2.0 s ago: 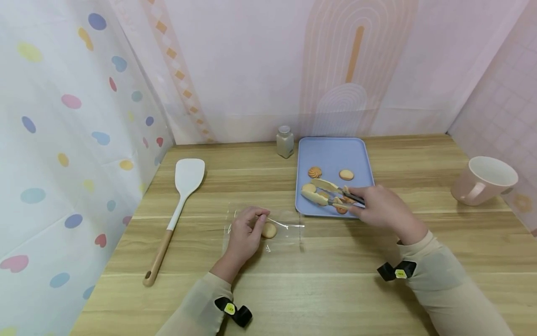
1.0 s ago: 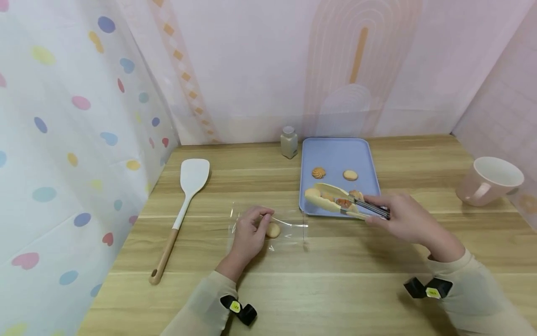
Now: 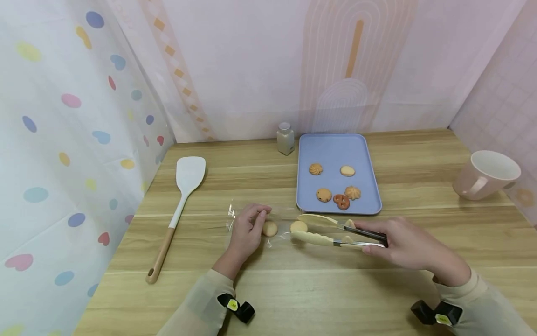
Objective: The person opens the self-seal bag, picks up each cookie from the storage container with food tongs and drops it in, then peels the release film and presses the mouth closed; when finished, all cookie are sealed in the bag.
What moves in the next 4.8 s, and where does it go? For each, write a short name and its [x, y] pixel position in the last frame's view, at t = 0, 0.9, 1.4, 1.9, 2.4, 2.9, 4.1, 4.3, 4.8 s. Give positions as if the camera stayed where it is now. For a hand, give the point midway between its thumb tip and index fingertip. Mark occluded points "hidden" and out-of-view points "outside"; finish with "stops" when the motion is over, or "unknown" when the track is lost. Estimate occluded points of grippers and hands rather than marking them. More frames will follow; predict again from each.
food tongs with cream tips: [340, 232] [336, 230] [333, 229] [327, 227] [328, 229] [326, 229] stops
plain round pale cookie: [299, 227] [296, 228] [294, 225] [287, 224] [286, 226] [286, 229] [282, 226] stops
right hand: [342, 234] [337, 230] [336, 230] [329, 228] [331, 231] [328, 229] stops

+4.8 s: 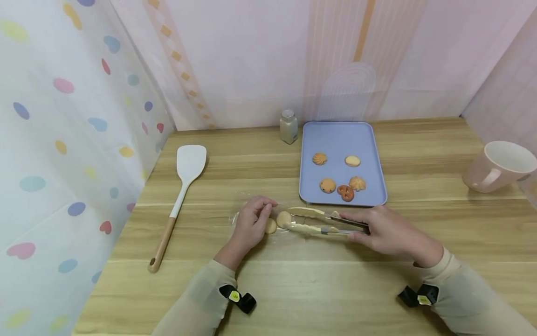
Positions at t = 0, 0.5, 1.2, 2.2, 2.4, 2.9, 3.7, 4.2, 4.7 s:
food tongs with cream tips: [325, 223] [321, 223] [309, 222] [310, 221] [316, 221] [351, 220] [382, 205] [374, 199] [373, 199]
plain round pale cookie: [284, 218] [282, 220] [272, 218] [269, 224] stops
right hand: [328, 224] [324, 224] [313, 222] [315, 222] [321, 223] [357, 221] [385, 208] [375, 201] [374, 201]

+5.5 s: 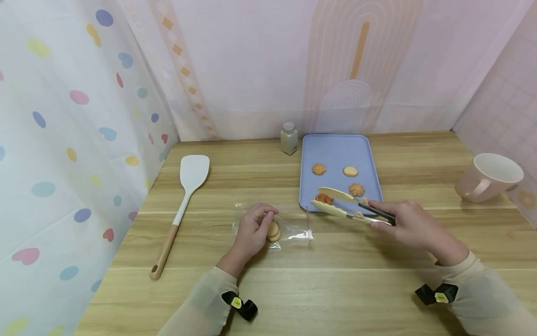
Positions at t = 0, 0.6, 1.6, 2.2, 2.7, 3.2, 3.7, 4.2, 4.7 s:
food tongs with cream tips: [353, 208] [352, 206] [360, 204] [351, 200] [348, 200] [350, 222] [323, 230] [312, 228] [320, 227]
clear self-seal bag: [274, 226] [274, 226] [275, 226] [275, 226] [275, 226] [274, 226] [273, 227] [275, 226] [284, 231]
reddish-brown pretzel-shaped cookie: [324, 199] [326, 198] [324, 199] [324, 196] [319, 194] [313, 215] [289, 226] [274, 227] [280, 234]
right hand: [354, 212] [352, 209] [360, 206] [353, 201] [350, 204] [355, 225] [327, 231] [314, 230] [324, 228]

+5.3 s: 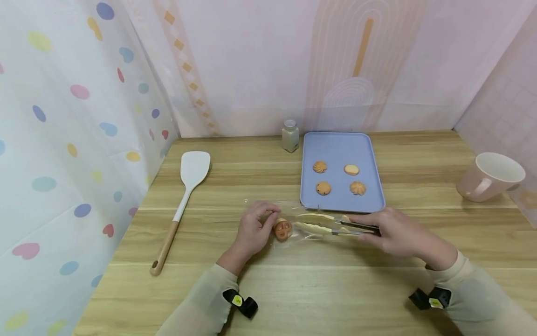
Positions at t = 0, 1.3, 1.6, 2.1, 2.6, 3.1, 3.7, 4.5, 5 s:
food tongs with cream tips: [336, 226] [336, 228] [368, 210] [356, 198] [352, 195] [355, 195] [365, 219] [340, 228] [327, 228]
golden cookie with dark chips: [323, 188] [323, 188] [323, 188] [323, 188] [323, 185] [326, 185] [323, 206] [302, 225] [289, 228]
right hand: [337, 227] [339, 228] [369, 213] [357, 201] [353, 198] [357, 200] [369, 222] [344, 228] [330, 228]

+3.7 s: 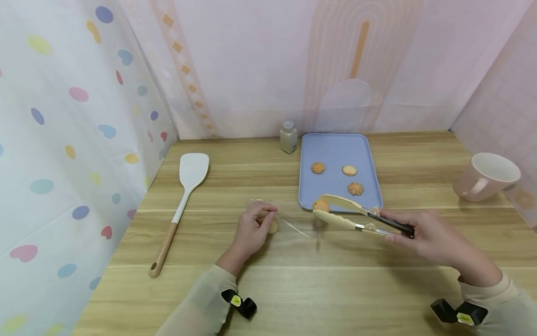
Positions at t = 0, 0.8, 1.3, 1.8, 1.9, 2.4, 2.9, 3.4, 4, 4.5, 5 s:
food tongs with cream tips: [362, 219] [338, 228] [325, 229] [316, 229] [318, 229] [331, 231] [320, 231] [358, 229] [390, 198] [391, 200] [383, 200]
golden cookie with dark chips: [321, 206] [300, 225] [287, 229] [279, 233] stops
right hand: [367, 223] [342, 229] [328, 228] [319, 229] [321, 228] [332, 231] [322, 230] [362, 232] [394, 205] [392, 205] [386, 203]

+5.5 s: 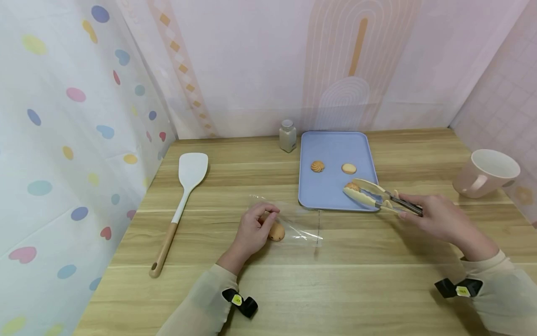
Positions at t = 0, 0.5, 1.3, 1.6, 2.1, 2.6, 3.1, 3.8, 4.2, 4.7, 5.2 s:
food tongs with cream tips: [383, 199] [381, 200] [380, 200] [384, 200] [379, 216] [370, 227] [366, 227] [361, 231] [354, 236] [344, 230] [330, 227]
golden flower-shaped swirl cookie: [352, 188] [351, 188] [347, 188] [349, 185] [339, 199] [331, 212] [327, 214] [322, 218] [314, 225] [306, 225] [293, 224]
right hand: [383, 203] [382, 205] [381, 205] [386, 206] [386, 221] [375, 230] [370, 229] [365, 232] [359, 238] [348, 232] [334, 228]

